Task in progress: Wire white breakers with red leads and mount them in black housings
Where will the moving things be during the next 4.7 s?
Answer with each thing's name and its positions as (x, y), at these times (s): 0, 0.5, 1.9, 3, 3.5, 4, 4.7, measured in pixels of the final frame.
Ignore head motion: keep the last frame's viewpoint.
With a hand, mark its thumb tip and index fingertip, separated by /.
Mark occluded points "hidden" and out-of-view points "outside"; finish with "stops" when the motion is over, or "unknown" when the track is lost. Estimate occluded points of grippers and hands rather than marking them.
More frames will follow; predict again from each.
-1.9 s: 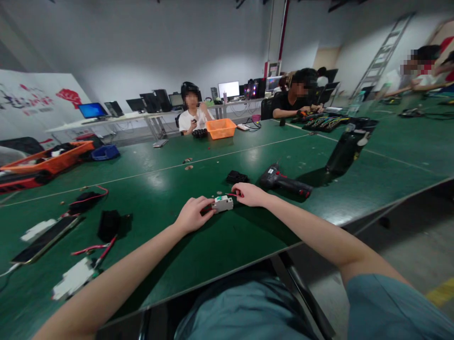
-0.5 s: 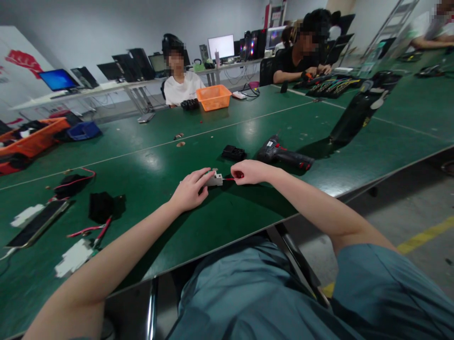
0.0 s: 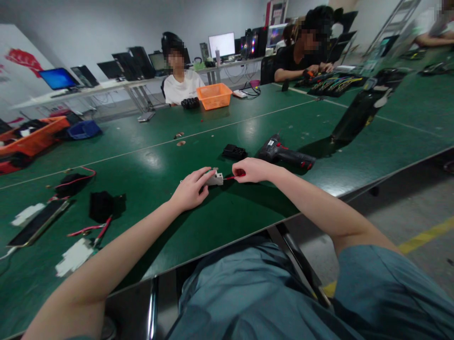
right hand: (238, 179)/(237, 177) (237, 177)/(234, 177) (240, 186)/(231, 170) (235, 180)/(237, 178) (232, 181)/(234, 179) (232, 176)/(236, 173) (232, 181)/(234, 179)

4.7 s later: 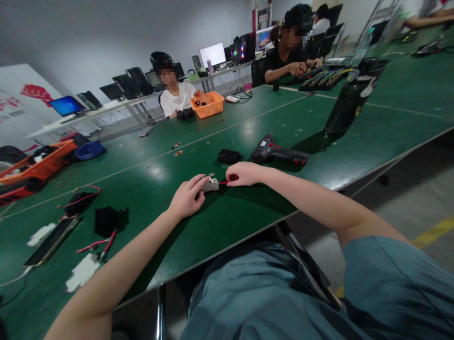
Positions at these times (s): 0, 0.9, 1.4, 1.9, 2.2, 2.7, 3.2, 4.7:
right hand: (228, 185)/(230, 183) (229, 184)/(230, 182) (230, 183)/(231, 182) (230, 182)/(231, 183) (227, 183)/(230, 184) (227, 178)/(229, 176) (232, 183)/(230, 183) (226, 171)/(227, 172)

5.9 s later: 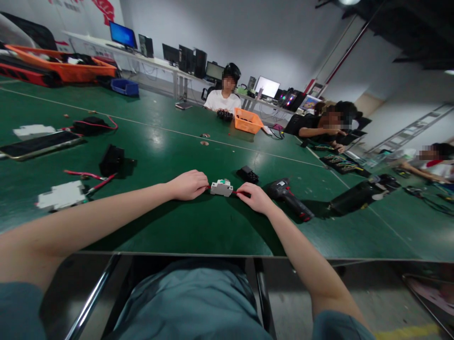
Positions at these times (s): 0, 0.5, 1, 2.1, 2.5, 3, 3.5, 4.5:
black and red cordless drill: (287, 195) (287, 195) (287, 195) (287, 195) (286, 192) (286, 192) (303, 194) (290, 204)
left hand: (206, 189)/(208, 190) (207, 189)/(208, 190) (209, 191)/(208, 189) (214, 193)/(228, 185) stops
right hand: (238, 194)/(236, 195) (237, 195)/(233, 195) (237, 195)/(234, 192) (252, 181)/(246, 185) (277, 189)/(286, 189) (281, 197)/(287, 198) (303, 200)/(287, 200) (288, 209)/(273, 215)

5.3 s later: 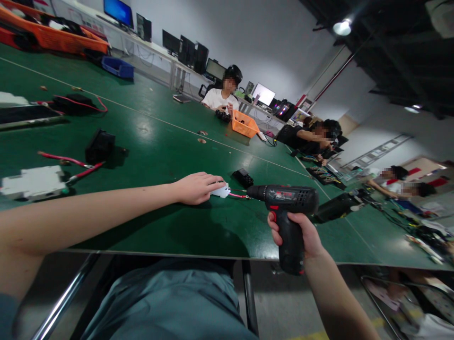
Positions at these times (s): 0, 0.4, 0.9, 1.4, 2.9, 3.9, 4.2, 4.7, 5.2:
white breaker with red leads: (222, 191) (222, 191) (221, 191) (222, 191) (228, 194) (223, 192) (214, 196) (209, 197) (209, 197)
black plastic housing: (243, 178) (243, 178) (243, 178) (243, 178) (243, 178) (243, 178) (247, 183) (252, 179) (247, 190)
left hand: (210, 193)/(227, 185) (210, 193)/(226, 186) (210, 193)/(226, 186) (210, 194)/(227, 186) (234, 199)/(231, 195) (230, 196)/(227, 194) (220, 200)/(215, 198) (215, 200)/(212, 199) (217, 200)/(211, 199)
right hand: (287, 213)/(272, 218) (285, 213)/(271, 218) (286, 215)/(271, 217) (278, 210)/(281, 205) (253, 201)/(251, 196) (255, 195)/(253, 180) (252, 195)/(252, 185) (255, 186)/(259, 173) (245, 197)/(244, 179)

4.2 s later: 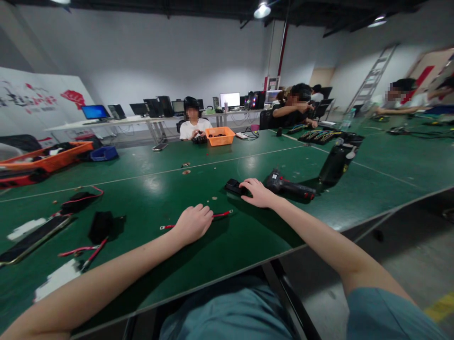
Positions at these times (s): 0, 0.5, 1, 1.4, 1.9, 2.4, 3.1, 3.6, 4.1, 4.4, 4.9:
black plastic housing: (237, 188) (238, 183) (236, 195) (236, 205) (234, 208) (232, 209) (228, 213) (235, 212) stops
right hand: (244, 197)/(240, 188) (241, 189)/(238, 175) (236, 204)/(227, 188) (235, 215)/(226, 200) (232, 219)/(223, 204) (231, 220)/(221, 204) (227, 226)/(215, 209) (250, 187)/(246, 188) (252, 195)/(250, 194) (247, 195)/(246, 194) (233, 198)/(229, 197)

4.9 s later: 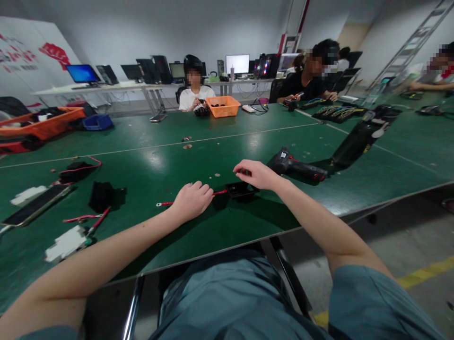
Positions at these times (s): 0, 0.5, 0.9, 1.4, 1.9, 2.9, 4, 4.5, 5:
right hand: (238, 175)/(234, 174) (237, 177)/(236, 175) (237, 178)/(234, 176) (236, 181)/(232, 179) (234, 186)/(230, 185) (235, 187)/(230, 187) (234, 187)/(228, 187) (233, 188)/(229, 188) (234, 188)/(233, 186)

